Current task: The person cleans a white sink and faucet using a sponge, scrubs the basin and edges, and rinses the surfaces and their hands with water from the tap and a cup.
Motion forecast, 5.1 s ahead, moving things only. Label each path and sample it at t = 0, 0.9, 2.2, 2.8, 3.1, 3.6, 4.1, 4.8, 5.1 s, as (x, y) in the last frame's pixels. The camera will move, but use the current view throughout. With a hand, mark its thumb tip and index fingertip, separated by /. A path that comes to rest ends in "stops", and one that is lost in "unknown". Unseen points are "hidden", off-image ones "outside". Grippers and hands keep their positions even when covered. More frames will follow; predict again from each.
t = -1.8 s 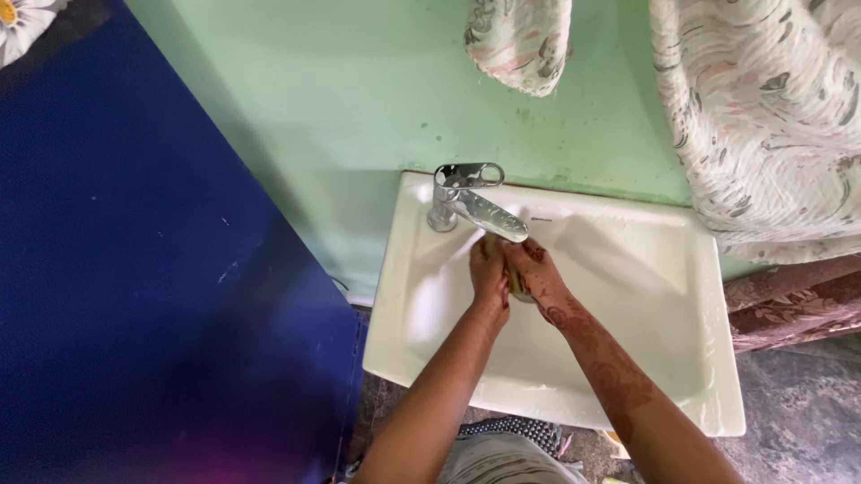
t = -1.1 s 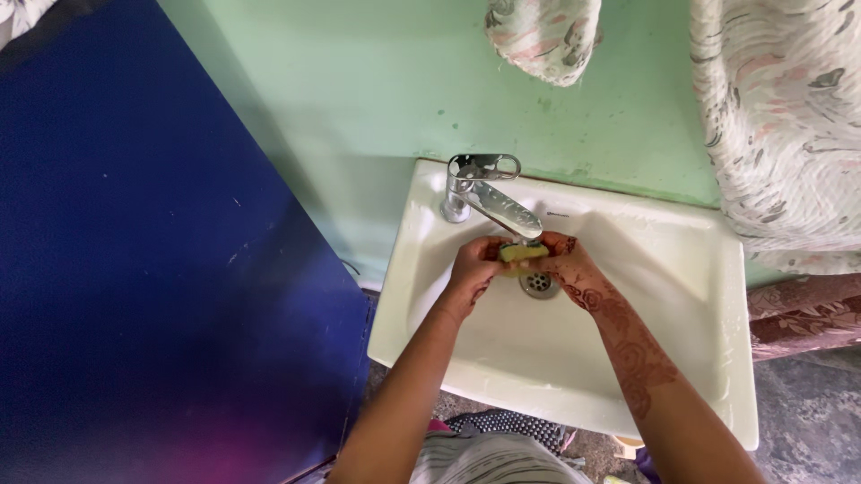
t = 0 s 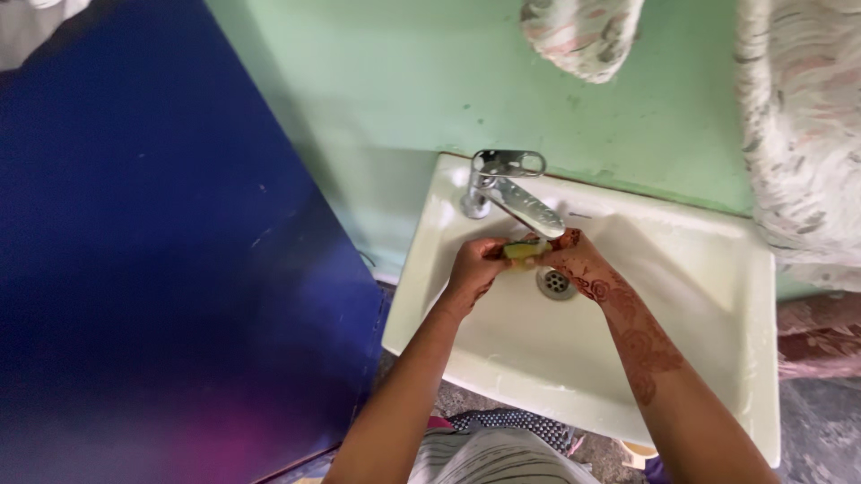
yellow and green sponge: (523, 253) (545, 261) (548, 265) (560, 272) (585, 301) (605, 255) (679, 235) (598, 219) (668, 231)
left hand: (512, 262)/(514, 248) (531, 266)/(533, 250) (515, 265)/(525, 254) (547, 276)/(545, 261) (579, 265)/(570, 260) (560, 197)/(538, 197) (525, 298)/(528, 297) (488, 277)/(487, 264) (485, 270)/(483, 261)
right hand: (534, 261)/(527, 243) (569, 245)/(558, 234) (585, 248)/(566, 249) (568, 294)/(554, 263) (570, 299)/(564, 284) (606, 260)/(596, 233) (679, 261)/(691, 230) (618, 229)/(604, 207) (678, 252)/(672, 214)

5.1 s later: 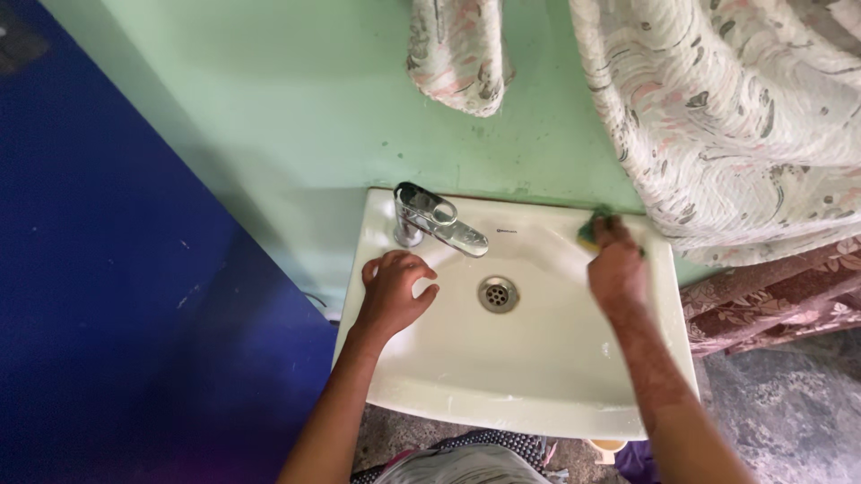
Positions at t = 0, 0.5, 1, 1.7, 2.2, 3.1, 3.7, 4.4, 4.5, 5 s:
yellow and green sponge: (597, 231) (608, 226) (590, 251) (566, 250) (583, 204) (653, 217) (647, 263) (663, 332) (663, 341) (646, 373)
left hand: (433, 291)/(430, 282) (441, 290)/(440, 288) (472, 313)/(473, 310) (462, 321)/(461, 318) (454, 317)/(454, 314) (448, 327)/(447, 328) (458, 327)/(455, 328) (424, 320)/(426, 316) (422, 316)/(425, 312) (414, 306)/(423, 304)
right hand: (608, 250)/(598, 216) (625, 244)/(604, 217) (599, 250)/(595, 224) (573, 203)/(580, 236) (565, 182)/(562, 210) (656, 236)/(644, 211) (665, 281)/(642, 251) (675, 355)/(660, 319) (673, 362)/(660, 325) (638, 394)/(664, 369)

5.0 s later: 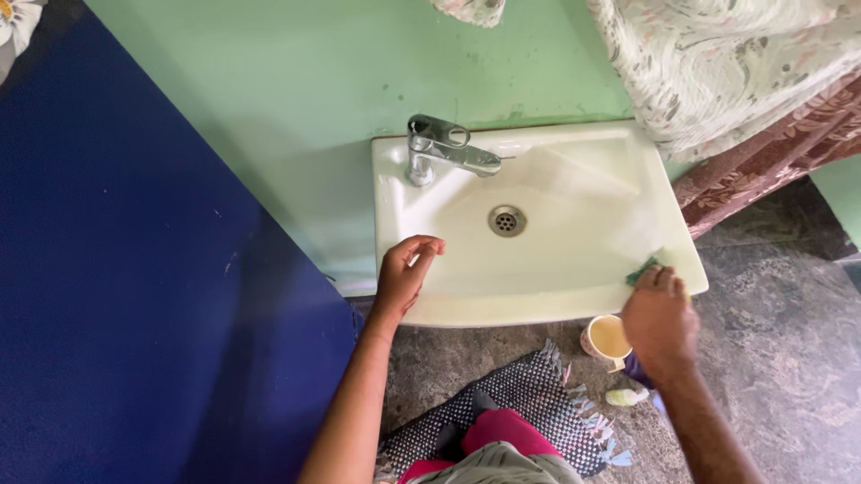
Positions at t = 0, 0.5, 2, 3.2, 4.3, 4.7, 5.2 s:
yellow and green sponge: (646, 274) (574, 286) (370, 149) (462, 276) (430, 216) (438, 253) (494, 241)
left hand: (436, 244)/(442, 244) (435, 241)/(442, 240) (352, 240)/(361, 234) (368, 212)/(380, 207) (391, 219)/(376, 200) (401, 220)/(383, 198) (405, 219)/(385, 201)
right hand: (641, 293)/(661, 268) (564, 314)/(584, 280) (384, 152)/(364, 145) (485, 280)/(466, 303) (436, 229)/(428, 213) (447, 256)/(422, 258) (501, 230)/(482, 248)

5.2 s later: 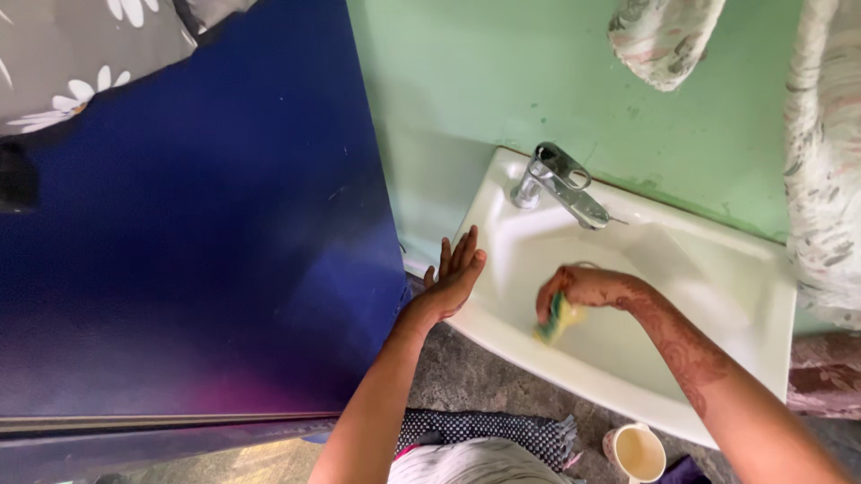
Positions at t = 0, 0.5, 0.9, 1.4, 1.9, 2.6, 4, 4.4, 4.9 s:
yellow and green sponge: (558, 316) (528, 312) (623, 276) (565, 214) (580, 236) (586, 215) (533, 171) (510, 184) (544, 225)
left hand: (484, 256)/(472, 229) (482, 254)/(468, 229) (493, 259)/(474, 232) (506, 279)/(495, 257) (503, 285)/(491, 276) (502, 288)/(489, 283) (500, 283)/(485, 290) (493, 280)/(478, 295) (493, 279)/(482, 294)
right hand: (571, 309)/(544, 317) (543, 317)/(515, 312) (625, 277)/(610, 257) (571, 238)/(558, 198) (607, 262)/(567, 232) (582, 229)/(601, 185) (540, 226)/(518, 190) (505, 222)/(496, 195) (542, 233)/(544, 224)

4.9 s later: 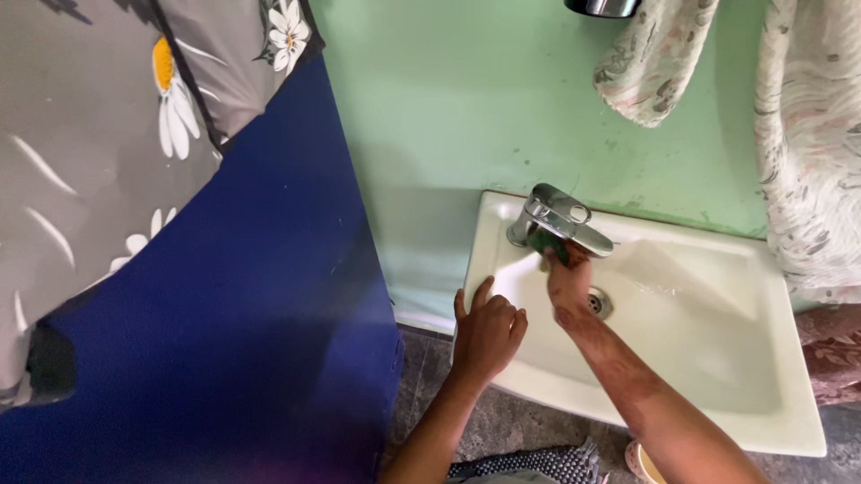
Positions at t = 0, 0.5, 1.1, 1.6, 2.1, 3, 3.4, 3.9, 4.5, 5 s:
yellow and green sponge: (548, 243) (519, 266) (499, 253) (489, 241) (538, 279) (527, 254) (595, 260) (593, 274) (561, 292) (573, 290)
chrome faucet lever handle: (561, 203) (561, 203) (561, 203) (561, 203) (561, 203) (561, 203) (561, 203) (553, 211) (554, 188) (555, 185)
left hand: (520, 310)/(509, 325) (517, 309)/(508, 323) (515, 307)/(506, 324) (509, 306)/(508, 317) (505, 280)/(500, 274) (502, 270)/(495, 256) (505, 270)/(499, 255) (565, 235)/(567, 200) (580, 205)/(553, 199) (583, 201)/(552, 193)
right hand: (548, 251)/(547, 242) (527, 271)/(514, 246) (508, 262)/(498, 245) (505, 253)/(492, 228) (560, 284)/(530, 273) (553, 272)/(519, 256) (593, 269)/(588, 247) (649, 252)/(602, 239) (569, 268)/(556, 260) (567, 262)/(564, 261)

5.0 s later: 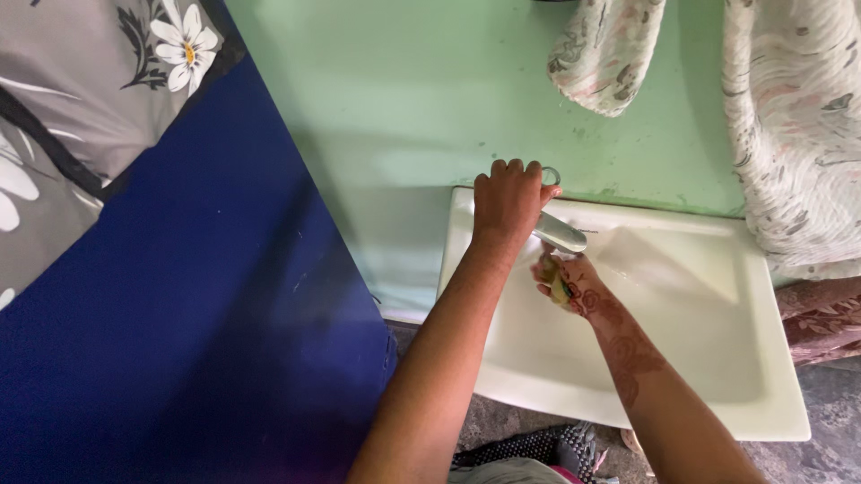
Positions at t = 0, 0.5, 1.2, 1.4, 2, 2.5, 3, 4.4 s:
yellow and green sponge: (556, 281) (557, 280) (560, 278) (566, 269) (615, 248) (613, 267) (585, 284) hidden
chrome faucet lever handle: (529, 177) (526, 178) (526, 178) (531, 177) (531, 177) (531, 177) (531, 177) (546, 186)
left hand: (558, 192)/(527, 185) (556, 192)/(526, 186) (549, 184)/(526, 162) (483, 220)/(484, 220) (574, 216)/(578, 229) (582, 220)/(581, 225) (572, 260)/(572, 255) (590, 209)/(591, 158)
right hand: (549, 252)/(546, 252) (540, 245)/(545, 250) (544, 252)/(543, 248) (554, 243)/(548, 239) (594, 246)/(590, 238) (593, 261)/(589, 255) (577, 257)/(573, 246) (611, 212)/(611, 247)

